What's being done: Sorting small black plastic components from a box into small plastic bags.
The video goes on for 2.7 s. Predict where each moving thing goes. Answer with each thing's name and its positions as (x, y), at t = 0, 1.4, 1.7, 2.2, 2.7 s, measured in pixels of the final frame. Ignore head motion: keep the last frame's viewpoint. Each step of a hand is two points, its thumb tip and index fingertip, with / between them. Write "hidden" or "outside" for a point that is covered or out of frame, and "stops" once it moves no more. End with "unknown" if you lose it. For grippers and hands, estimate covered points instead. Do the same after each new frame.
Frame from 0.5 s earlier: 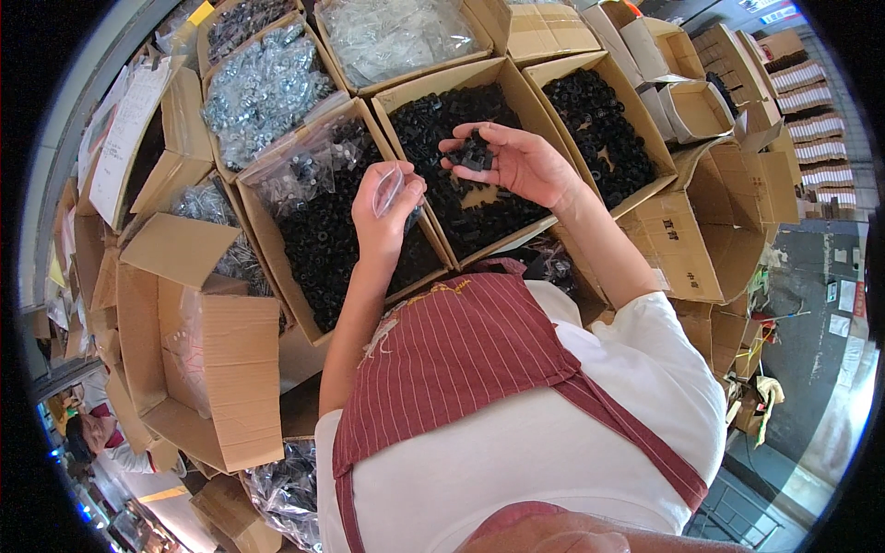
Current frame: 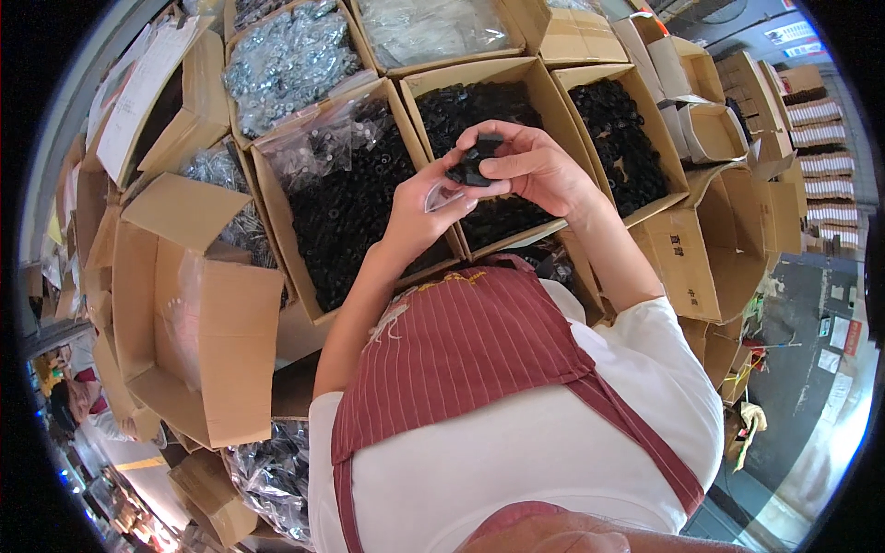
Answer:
small clear plastic bag: (445, 199) (435, 189) (415, 195) (415, 191) (443, 187)
handful of black plastic components: (476, 160) (484, 143) (505, 129) (488, 145) (472, 161)
left hand: (469, 202)/(464, 167) (463, 184)/(456, 159) (383, 153)/(429, 140) (370, 146)/(419, 135) (466, 197)/(459, 143)
right hand: (486, 165)/(467, 143) (483, 121)/(465, 125) (517, 115)/(493, 110) (509, 122)/(468, 123) (481, 150)/(452, 151)

